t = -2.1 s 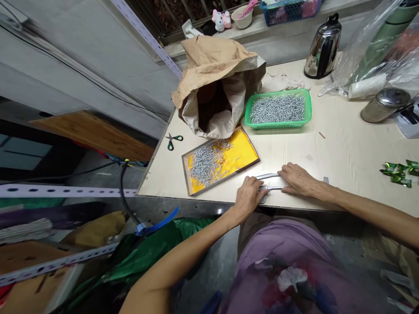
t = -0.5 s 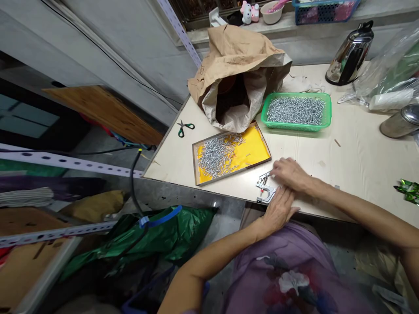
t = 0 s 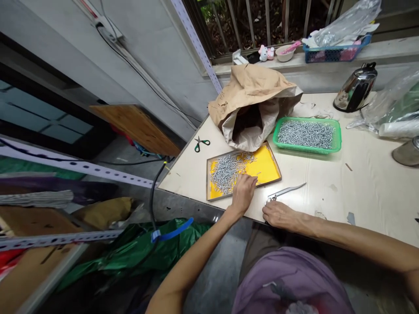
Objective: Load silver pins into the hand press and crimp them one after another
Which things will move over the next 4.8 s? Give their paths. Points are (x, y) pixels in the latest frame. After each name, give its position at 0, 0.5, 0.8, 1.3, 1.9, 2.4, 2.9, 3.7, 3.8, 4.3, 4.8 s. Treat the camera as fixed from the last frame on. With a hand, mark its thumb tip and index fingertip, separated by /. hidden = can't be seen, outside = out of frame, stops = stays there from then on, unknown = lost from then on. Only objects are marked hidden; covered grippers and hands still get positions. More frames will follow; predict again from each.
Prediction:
silver hand press pliers: (276, 200) (280, 207) (280, 207) (279, 209) (279, 209) (280, 208) (283, 207) (279, 196) (279, 195) (278, 197) (276, 199)
left hand: (256, 181)/(258, 181) (257, 171)/(259, 174) (266, 196)/(264, 199) (270, 214)/(265, 218) (270, 216)/(266, 219) (268, 215)/(264, 220) (294, 217)/(298, 200) (294, 197)/(291, 197) (294, 197)/(292, 194) (296, 211)/(303, 209) unknown
right hand: (264, 216)/(264, 216) (283, 167)/(277, 165) (298, 160)/(291, 157) (299, 217)/(299, 220) (295, 223)/(294, 191) (297, 216)/(298, 198) (298, 221)/(297, 201) (295, 197)/(296, 197) (296, 197)/(296, 194) (298, 179)/(297, 181) (266, 200)/(269, 203)

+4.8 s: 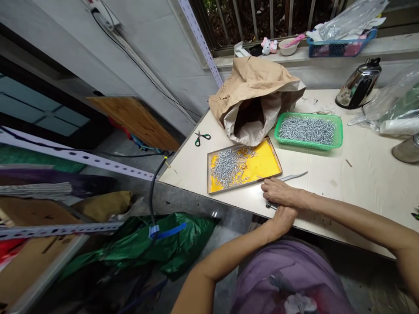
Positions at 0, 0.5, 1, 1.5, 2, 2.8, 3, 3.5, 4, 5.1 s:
silver hand press pliers: (276, 194) (279, 195) (279, 195) (282, 196) (281, 202) (280, 201) (280, 201) (284, 197) (281, 199) (275, 197)
right hand: (266, 195)/(269, 198) (307, 134)/(304, 130) (296, 202)/(294, 204) (303, 203)/(297, 209) (298, 209)/(297, 209) (297, 208)/(296, 191) (297, 206)/(297, 195) (303, 211)/(301, 193) (301, 202)/(302, 205) (267, 208)/(269, 211)

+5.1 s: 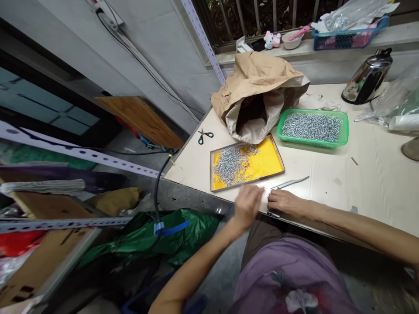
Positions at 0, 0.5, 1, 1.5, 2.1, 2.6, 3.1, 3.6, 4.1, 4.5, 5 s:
silver hand press pliers: (278, 195) (279, 194) (277, 202) (275, 200) (286, 198) (291, 201) (292, 202) (290, 201) stops
left hand: (261, 194)/(266, 192) (251, 174)/(250, 178) (272, 223)/(276, 222) (273, 224)/(277, 222) (284, 221)/(287, 220) (284, 206)/(279, 211) (287, 208)/(279, 212) (285, 211)/(280, 216) (285, 211)/(279, 216) (299, 209)/(297, 195) (303, 202)/(300, 202)
right hand: (269, 206)/(272, 209) (268, 204)/(270, 207) (266, 201)/(267, 203) (265, 203)/(264, 205) (293, 208)/(294, 202) (303, 207)/(300, 208) (304, 207)/(300, 209) (308, 216)/(303, 183) (308, 208)/(304, 184) (308, 207)/(310, 196) (305, 202)/(309, 204)

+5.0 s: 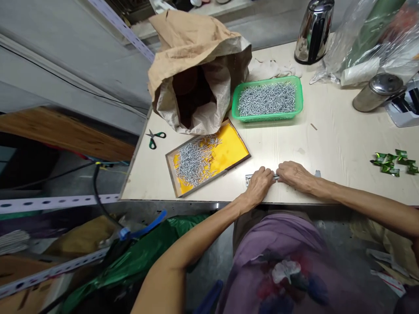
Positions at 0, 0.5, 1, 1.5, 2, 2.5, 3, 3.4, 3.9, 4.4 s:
left hand: (273, 180)/(271, 180) (282, 192)/(285, 181) (289, 199)/(289, 193) (293, 201)/(287, 199) (277, 191)/(280, 188) (208, 166)/(210, 169) (220, 154)/(222, 159) (219, 156)/(217, 159) (215, 161)/(215, 162) (251, 190)/(249, 192)
right hand: (276, 180)/(280, 180) (280, 169)/(280, 164) (252, 189)/(257, 191) (228, 177)/(227, 180) (225, 177)/(221, 183) (251, 98)/(244, 93) (215, 155)/(215, 155) (213, 152)/(212, 152) (214, 154)/(212, 158) (279, 190)/(278, 189)

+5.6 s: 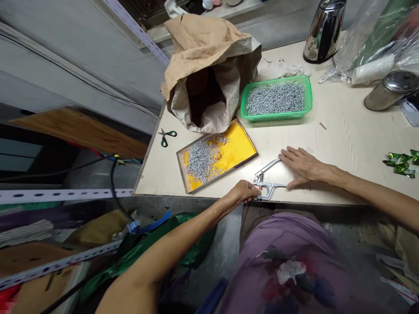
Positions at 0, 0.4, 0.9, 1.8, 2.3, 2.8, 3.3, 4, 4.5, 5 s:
left hand: (263, 193)/(259, 195) (264, 193)/(258, 196) (265, 184)/(262, 183) (282, 181)/(279, 181) (293, 196)/(295, 183) (297, 200)/(296, 188) (233, 167)/(235, 166) (226, 165)/(229, 167) (259, 189)/(257, 192) (259, 191)/(258, 196)
right hand: (285, 188)/(277, 156) (285, 188)/(276, 162) (287, 184)/(275, 168) (286, 179)/(290, 181) (288, 164)/(288, 161) (254, 193)/(252, 189) (261, 111)/(255, 112) (279, 187)/(278, 187) (286, 187)/(281, 190) (282, 188)/(279, 185)

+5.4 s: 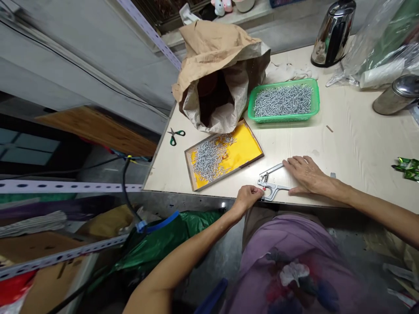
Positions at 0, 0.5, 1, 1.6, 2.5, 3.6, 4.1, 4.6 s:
left hand: (264, 191)/(262, 196) (264, 191)/(262, 196) (262, 190)/(260, 194) (284, 189)/(286, 173) (282, 183)/(284, 172) (253, 167)/(257, 165) (226, 154)/(229, 156) (262, 187)/(260, 190)
right hand: (287, 190)/(281, 163) (289, 188)/(282, 167) (289, 187)/(282, 172) (293, 190)/(291, 175) (287, 171)/(282, 164) (257, 118)/(251, 119) (277, 175)/(274, 176) (283, 183)/(281, 185)

